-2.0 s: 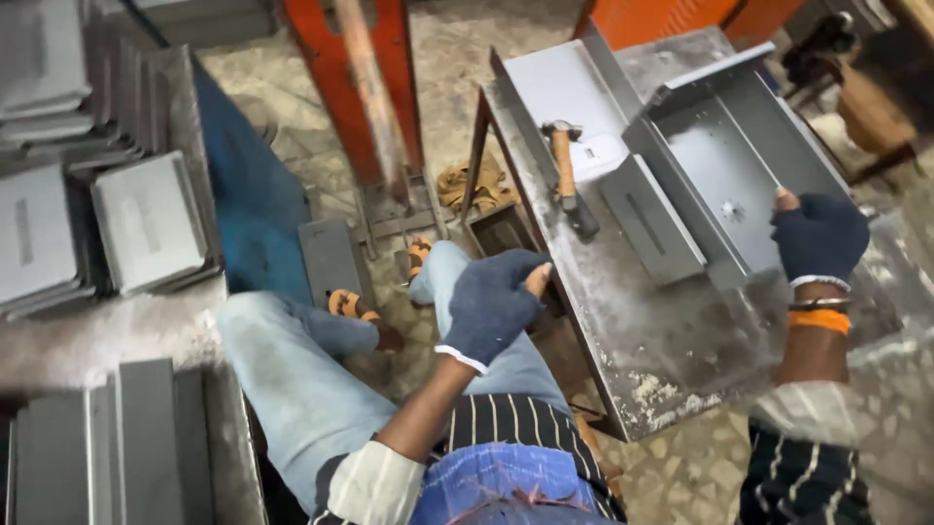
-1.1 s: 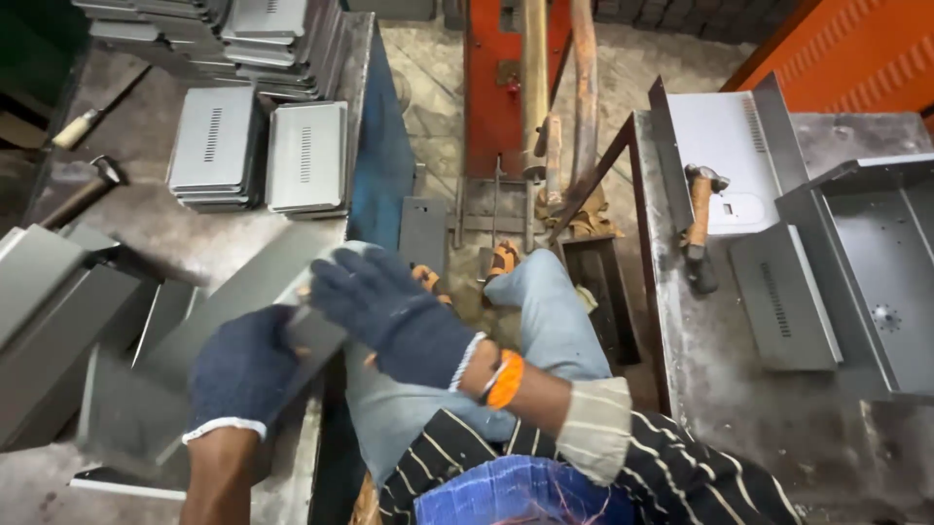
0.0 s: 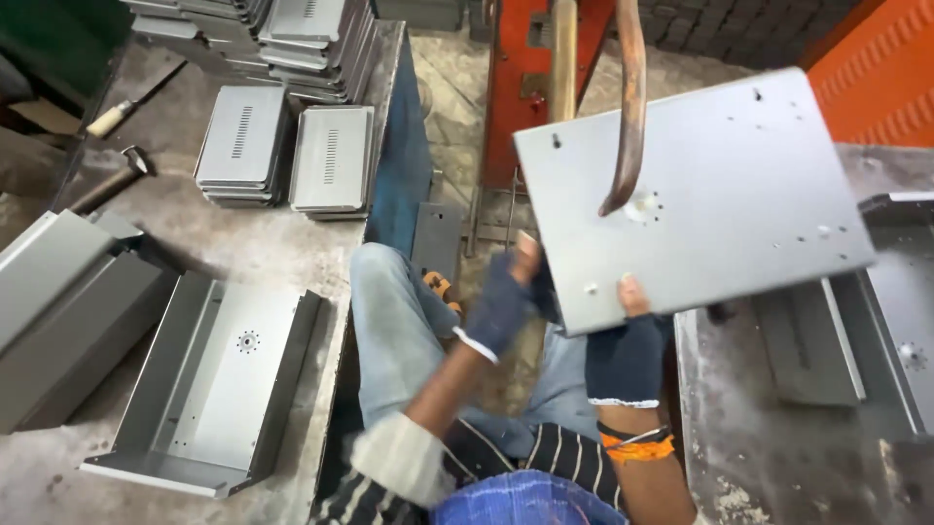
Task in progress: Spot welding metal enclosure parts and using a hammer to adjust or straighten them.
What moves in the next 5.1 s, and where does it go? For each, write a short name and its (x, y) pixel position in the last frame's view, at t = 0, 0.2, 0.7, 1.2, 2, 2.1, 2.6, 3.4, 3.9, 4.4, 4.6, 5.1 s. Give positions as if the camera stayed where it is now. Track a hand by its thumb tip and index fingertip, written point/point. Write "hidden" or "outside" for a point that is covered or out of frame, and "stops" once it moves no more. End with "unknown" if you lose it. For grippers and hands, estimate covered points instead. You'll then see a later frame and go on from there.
grey metal enclosure body: (689, 201) (664, 181) (678, 183) (662, 182) (686, 141) (692, 130) (695, 110) (716, 122) (705, 147) (709, 128) stops
small vented metal end plate: (330, 156) (330, 156) (435, 144) (511, 247) (542, 194) (548, 176) (557, 146) (567, 161) (635, 273) (654, 255) (653, 251) (658, 258)
left hand: (532, 242)/(531, 279) (407, 152)/(393, 131) (403, 168)/(411, 161) (494, 255)/(521, 288) (591, 287)/(531, 195) (595, 269)/(540, 179) (595, 243)/(549, 158) (608, 253)/(551, 169) (556, 210)/(563, 180) (570, 201)/(581, 182) (571, 194)/(580, 178) (568, 206)/(576, 190)
right hand: (631, 283)/(638, 252) (614, 278)/(617, 251) (613, 285)/(621, 269) (614, 271)/(619, 251) (639, 233)/(632, 220) (645, 216)/(639, 203) (654, 177)/(645, 162) (664, 198)/(654, 190) (751, 235)/(721, 207) (763, 215)/(731, 205) (763, 208)/(733, 201) (766, 219)/(736, 204)

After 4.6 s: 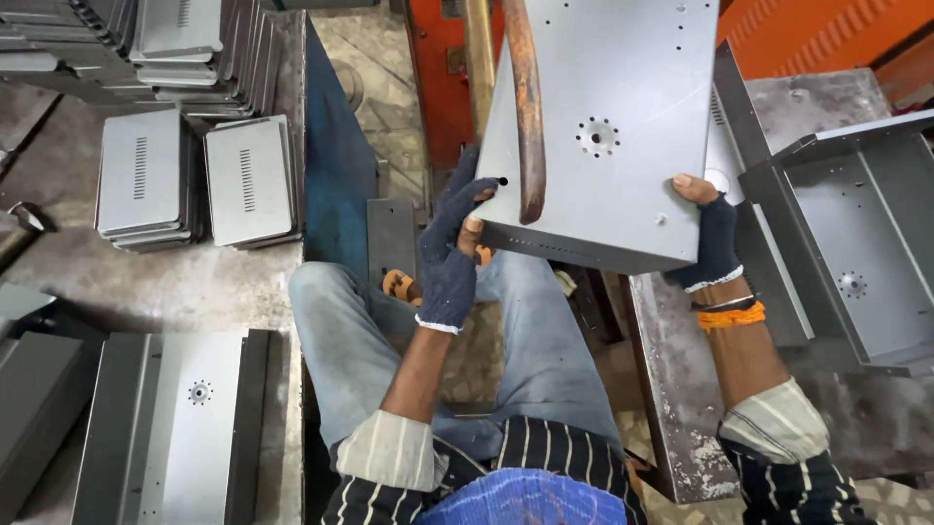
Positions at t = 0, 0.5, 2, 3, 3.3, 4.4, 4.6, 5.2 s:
grey metal enclosure body: (601, 120) (604, 120) (589, 99) (557, 111) (527, 106) (613, 103) (610, 114) (541, 178)
small vented metal end plate: (576, 251) (584, 257) (610, 228) (553, 250) (519, 246) (609, 243) (613, 252) (467, 271)
left hand: (478, 211)/(487, 187) (478, 222)/(487, 198) (510, 231)/(491, 189) (458, 245)/(445, 211) (424, 236)/(417, 215) (543, 250)/(487, 186) (535, 258)/(490, 200) (472, 270)/(449, 234)
right hand: (682, 180)/(654, 173) (686, 191)/(658, 176) (676, 163)/(646, 157) (635, 161)/(617, 154) (604, 173)/(580, 160) (696, 168)/(667, 158) (705, 164)/(657, 157) (560, 244)/(541, 239)

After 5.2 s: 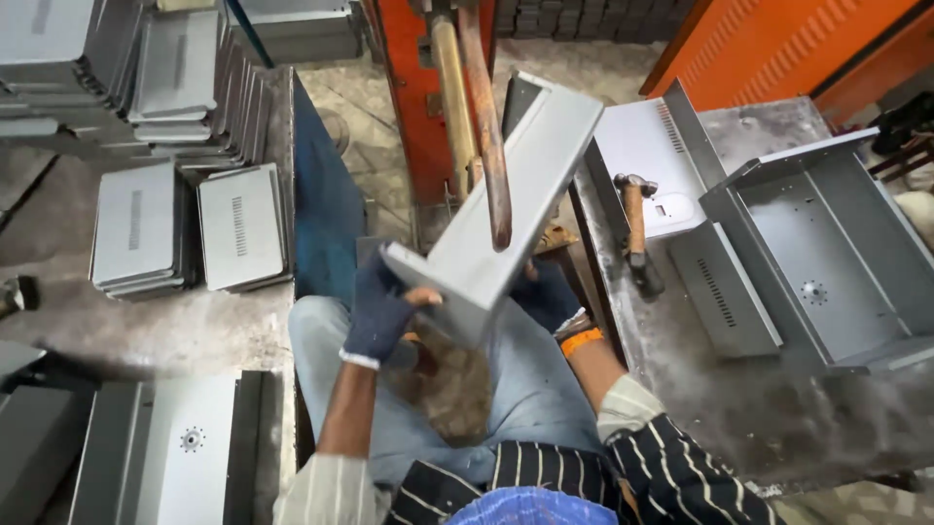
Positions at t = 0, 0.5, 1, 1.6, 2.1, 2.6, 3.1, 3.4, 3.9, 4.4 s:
grey metal enclosure body: (504, 204) (483, 248) (473, 261) (477, 264) (475, 245) (441, 180) (444, 176) (445, 172) stops
small vented metal end plate: (438, 296) (441, 325) (435, 330) (439, 336) (445, 329) (401, 269) (409, 268) (410, 264) (415, 268) (421, 271)
ball-peen hammer with wooden handle: (635, 214) (636, 209) (656, 237) (539, 370) (528, 338) (572, 345) (542, 370) (541, 374) (585, 295) (577, 309)
left hand: (440, 295)/(417, 261) (439, 306)/(414, 280) (427, 295)/(409, 289) (428, 302)/(416, 299) (401, 296)/(416, 314) (334, 271)/(372, 220) (343, 270)/(374, 227) (353, 272)/(401, 234) (360, 276)/(388, 246) (375, 281)/(399, 246)
right hand: (528, 266)/(510, 262) (629, 229)/(645, 224) (624, 281)/(623, 275) (527, 355)/(554, 323) (524, 341)/(548, 281) (569, 353)/(588, 289) (556, 377)/(535, 351) (554, 380)/(532, 345) (578, 310)/(600, 271) (568, 316)/(581, 284)

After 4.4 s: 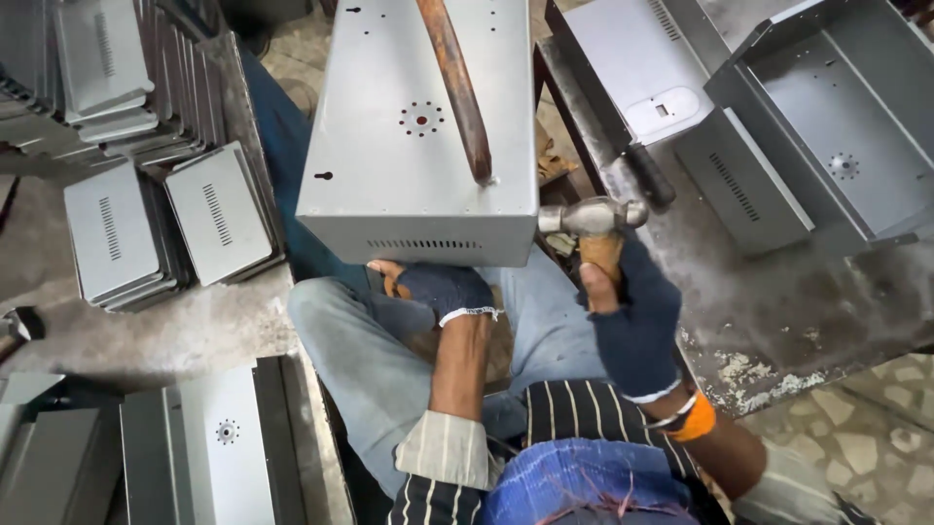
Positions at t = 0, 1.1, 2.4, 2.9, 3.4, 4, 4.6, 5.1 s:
grey metal enclosure body: (423, 120) (501, 244) (612, 131) (612, 127) (606, 147) (535, 301) (309, 208) (318, 195)
small vented metal end plate: (420, 241) (470, 264) (468, 206) (471, 211) (480, 236) (528, 296) (486, 218) (489, 196)
ball-peen hammer with wooden handle: (600, 255) (640, 167) stops
left hand: (374, 261)/(392, 218) (423, 213)/(429, 240) (476, 213)/(441, 144) (480, 206)/(439, 145) (410, 186)/(445, 155) (402, 301)/(414, 292) (403, 155)/(382, 166) (405, 143)/(383, 157)
right hand: (589, 264)/(597, 226) (532, 108)/(528, 92) (522, 104)/(556, 124) (519, 99)/(559, 118) (519, 114)/(556, 134) (615, 207)/(618, 182) (475, 243)/(485, 159) (476, 231)/(484, 156)

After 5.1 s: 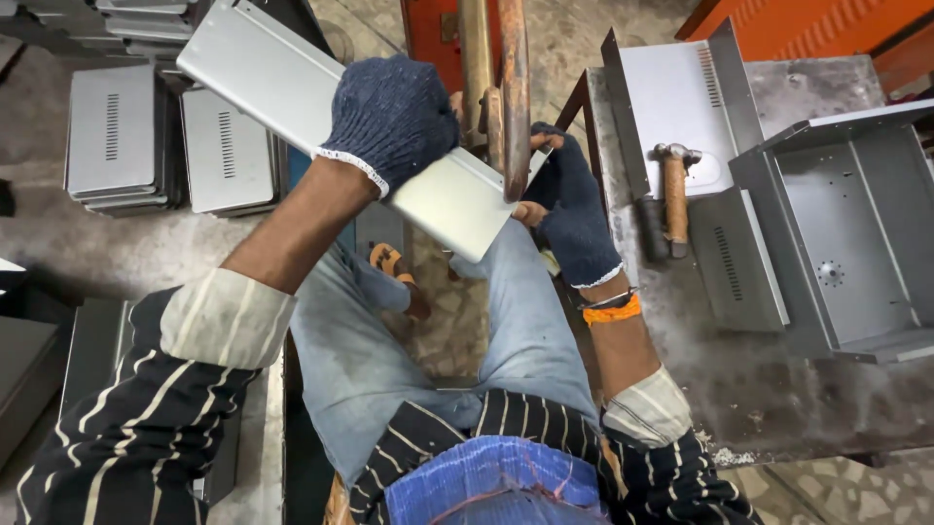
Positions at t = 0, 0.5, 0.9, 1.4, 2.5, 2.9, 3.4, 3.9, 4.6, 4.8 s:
grey metal enclosure body: (358, 131) (355, 133) (363, 129) (376, 114) (420, 299) (432, 284) (443, 283) (456, 286) outside outside
small vented metal end plate: (525, 182) (531, 192) (537, 166) (545, 163) (532, 241) (537, 225) (545, 223) (548, 222) (653, 227) (685, 235)
ball-peen hammer with wooden handle: (674, 193) (674, 193) (674, 193) (674, 193) (683, 175) (657, 316) (619, 343) (675, 173) (690, 174) (690, 174)
left hand: (459, 105)/(431, 113) (454, 120)/(440, 117) (471, 92)/(450, 83) (473, 94)/(456, 89) (440, 190)/(423, 219) (441, 186)/(422, 218) (443, 186)/(427, 215) (444, 193)/(428, 225) outside (731, 402)/(810, 383)
right hand: (503, 214)/(533, 142) (512, 217)/(534, 153) (548, 156)/(545, 120) (549, 161)/(552, 141) (668, 183)/(717, 168) (667, 300)/(649, 286) (616, 327)/(601, 315) (659, 186)/(681, 159) (805, 206)/(814, 207) (895, 187)/(914, 207)

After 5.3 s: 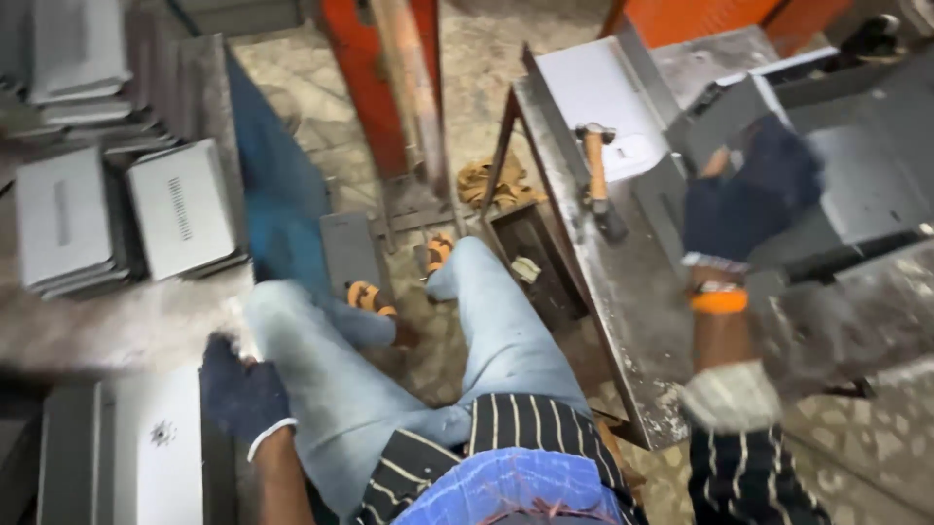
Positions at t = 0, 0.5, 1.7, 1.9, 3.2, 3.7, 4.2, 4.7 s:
grey metal enclosure body: (839, 168) (654, 231) stops
grey metal enclosure body: (139, 449) (139, 462) (514, 155) (491, 161) (495, 175) (496, 158) (488, 164) (482, 158)
small vented metal end plate: (648, 204) (718, 207) stops
small vented metal end plate: (181, 209) (181, 209) (181, 209) (181, 209) (120, 216) (279, 265) (377, 254) (376, 240)
left hand: (248, 363)/(226, 342) (165, 433)/(131, 448) (449, 271)/(446, 258) (343, 230)/(360, 251) (131, 292)/(119, 276) (217, 277)/(278, 246) (340, 232)/(389, 249) (363, 245)/(380, 220)
right hand: (706, 166)/(746, 138) (316, 405)/(251, 372) (491, 259)/(496, 224) (482, 256)/(486, 224) (487, 265)/(490, 237) (482, 257)/(488, 224) (484, 249)/(487, 219) (489, 243)/(488, 220)

